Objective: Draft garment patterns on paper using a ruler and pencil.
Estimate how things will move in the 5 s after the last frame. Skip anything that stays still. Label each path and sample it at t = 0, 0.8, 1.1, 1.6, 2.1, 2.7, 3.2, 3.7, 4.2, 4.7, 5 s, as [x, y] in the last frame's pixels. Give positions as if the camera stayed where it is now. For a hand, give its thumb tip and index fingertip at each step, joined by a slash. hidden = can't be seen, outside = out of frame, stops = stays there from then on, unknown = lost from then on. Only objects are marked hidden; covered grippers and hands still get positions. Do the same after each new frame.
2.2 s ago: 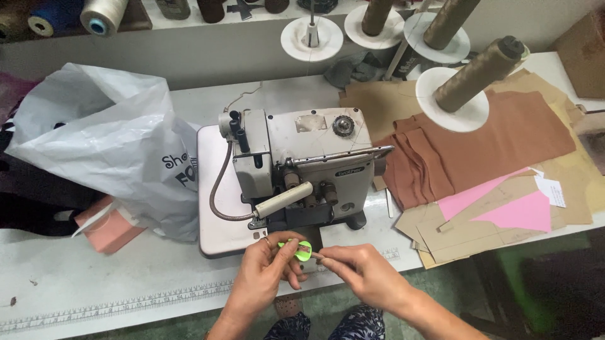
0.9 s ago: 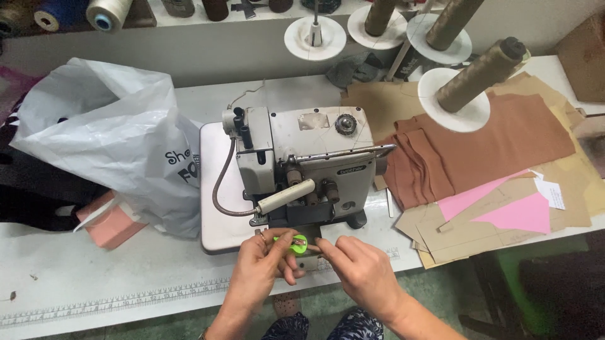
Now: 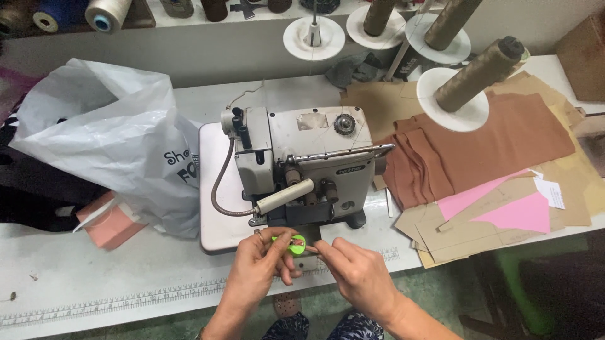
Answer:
green pencil sharpener: [295, 245] [294, 244] [296, 250] [293, 246] [291, 247] [296, 257] [291, 244] [290, 242] [293, 248] [299, 251] [300, 252]
wooden pencil: [316, 250] [314, 249] [316, 258] [313, 253] [313, 254] [316, 266] [332, 246] [333, 251] [325, 259] stops
left hand: [290, 236]/[300, 237] [290, 234]/[298, 236] [291, 242]/[302, 243] [288, 237]/[297, 239] [287, 241]/[297, 241] [292, 248]/[303, 247] [298, 252]/[294, 236] [289, 245]/[291, 232] [286, 244]/[298, 239] [292, 246]/[304, 241] [294, 246]/[307, 243]
right hand: [325, 253]/[319, 247] [336, 247]/[318, 242] [317, 260]/[304, 268] [322, 254]/[316, 246] [313, 260]/[310, 244] [316, 263]/[312, 282] [335, 246]/[329, 266] [335, 254]/[328, 269] [328, 260]/[313, 260] [328, 266]/[325, 255] [329, 259]/[331, 252]

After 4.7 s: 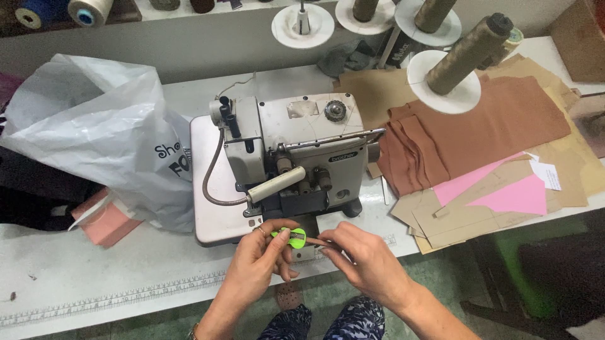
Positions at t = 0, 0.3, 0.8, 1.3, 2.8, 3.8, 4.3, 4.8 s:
green pencil sharpener: [295, 238] [296, 238] [296, 246] [293, 241] [288, 240] [290, 245] [286, 244] [291, 252]
wooden pencil: [320, 242] [318, 242] [317, 251] [313, 247] [307, 245] [310, 251] [309, 249] [311, 258]
left hand: [287, 233]/[300, 228] [289, 233]/[303, 230] [287, 241]/[302, 236] [285, 236]/[300, 233] [280, 234]/[293, 234] [282, 239]/[297, 236] [278, 238]/[292, 236] [283, 247]/[297, 241]
right hand: [323, 251]/[321, 241] [324, 244]/[325, 236] [321, 248]/[321, 271] [317, 253]/[312, 244] [321, 247]/[310, 239] [314, 259]/[308, 249] [315, 257]/[312, 246] [316, 255]/[314, 277]

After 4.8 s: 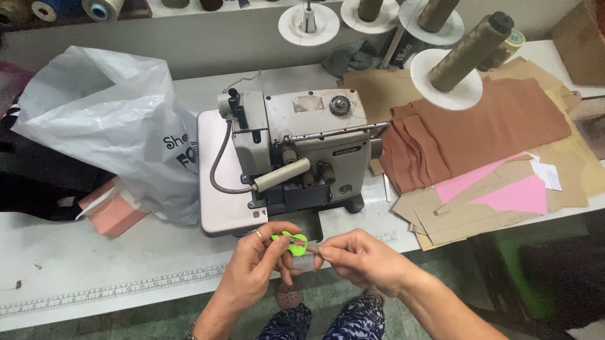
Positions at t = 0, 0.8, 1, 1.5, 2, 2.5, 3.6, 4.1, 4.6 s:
green pencil sharpener: [295, 244] [298, 244] [295, 237] [296, 242] [290, 232] [287, 232] [287, 225] [293, 227] hidden
wooden pencil: [315, 250] [317, 251] [314, 241] [315, 249] [309, 237] [309, 237] [325, 228] [329, 225] [321, 230]
left hand: [287, 238]/[301, 233] [289, 239]/[304, 236] [287, 231]/[301, 228] [288, 237]/[302, 234] [282, 226]/[295, 225] [279, 227]/[292, 224] [292, 234]/[292, 220] [295, 233]/[292, 224] [274, 245]/[279, 231]
right hand: [320, 247]/[317, 269] [318, 249]/[314, 269] [312, 244]/[309, 242] [316, 250]/[309, 265] [322, 235]/[314, 232] [310, 246]/[305, 234] [330, 228]/[326, 249] [334, 228]/[328, 245] [325, 232]/[320, 247]

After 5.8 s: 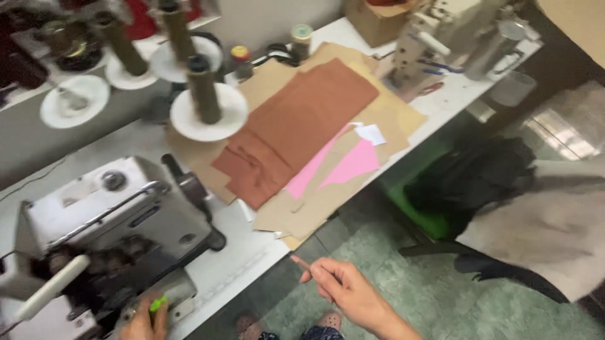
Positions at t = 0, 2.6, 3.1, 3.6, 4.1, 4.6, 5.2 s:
green pencil sharpener: [158, 303] outside outside outside outside outside outside
wooden pencil: [304, 265] outside outside outside outside outside outside
left hand: [168, 304]/[160, 301] outside unknown
right hand: [314, 266]/[306, 285] outside outside outside outside outside outside

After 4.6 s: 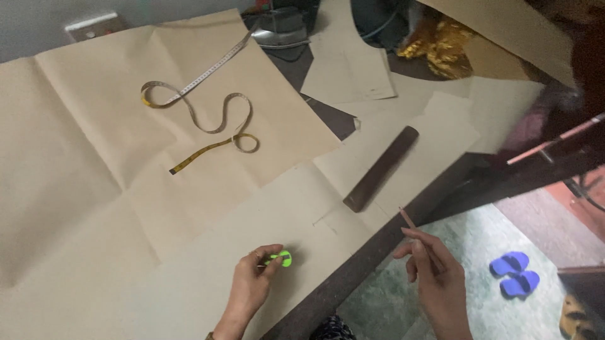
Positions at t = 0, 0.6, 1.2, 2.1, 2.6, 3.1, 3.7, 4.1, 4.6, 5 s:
green pencil sharpener: [282, 258] [299, 202] [285, 197] stops
wooden pencil: [409, 222] [382, 141] [323, 179] [282, 217] [281, 221] [279, 221] [285, 219] [294, 221] stops
left hand: [278, 258]/[282, 250] [297, 205]/[294, 197] [321, 238]/[317, 221] [260, 299]/[227, 296] [238, 314]/[200, 324] outside outside stops
right hand: [417, 242]/[401, 231] [385, 163]/[375, 158] [340, 206]/[327, 197] [307, 243]/[286, 232] [307, 247]/[287, 235] [306, 248]/[286, 236] [313, 244]/[294, 235] [320, 243]/[300, 233] [324, 243]/[303, 232] [325, 243]/[304, 232]

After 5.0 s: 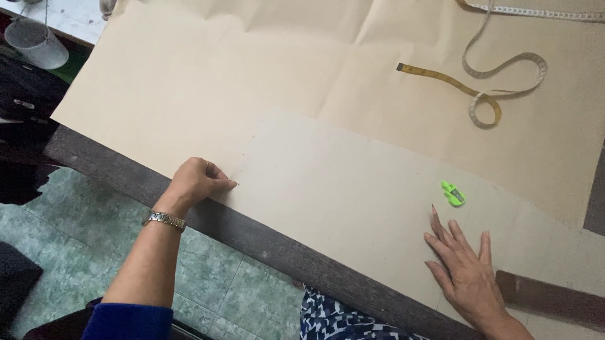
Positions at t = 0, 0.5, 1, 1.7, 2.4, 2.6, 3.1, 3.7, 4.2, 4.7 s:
wooden pencil: [436, 220] [436, 221] [436, 221] [434, 221] outside outside outside outside outside outside
left hand: [235, 186]/[223, 188] [235, 187]/[224, 190] [236, 187]/[225, 190] [383, 236]/[379, 195] [408, 262]/[427, 219] [385, 237]/[422, 218] [399, 256]/[453, 252] [422, 261]/[456, 241] [443, 280]/[504, 251] [451, 241]/[500, 249]
right hand: [427, 268]/[426, 237] [428, 267]/[426, 236] [429, 266]/[426, 235] [425, 263]/[423, 234] outside outside outside outside outside outside

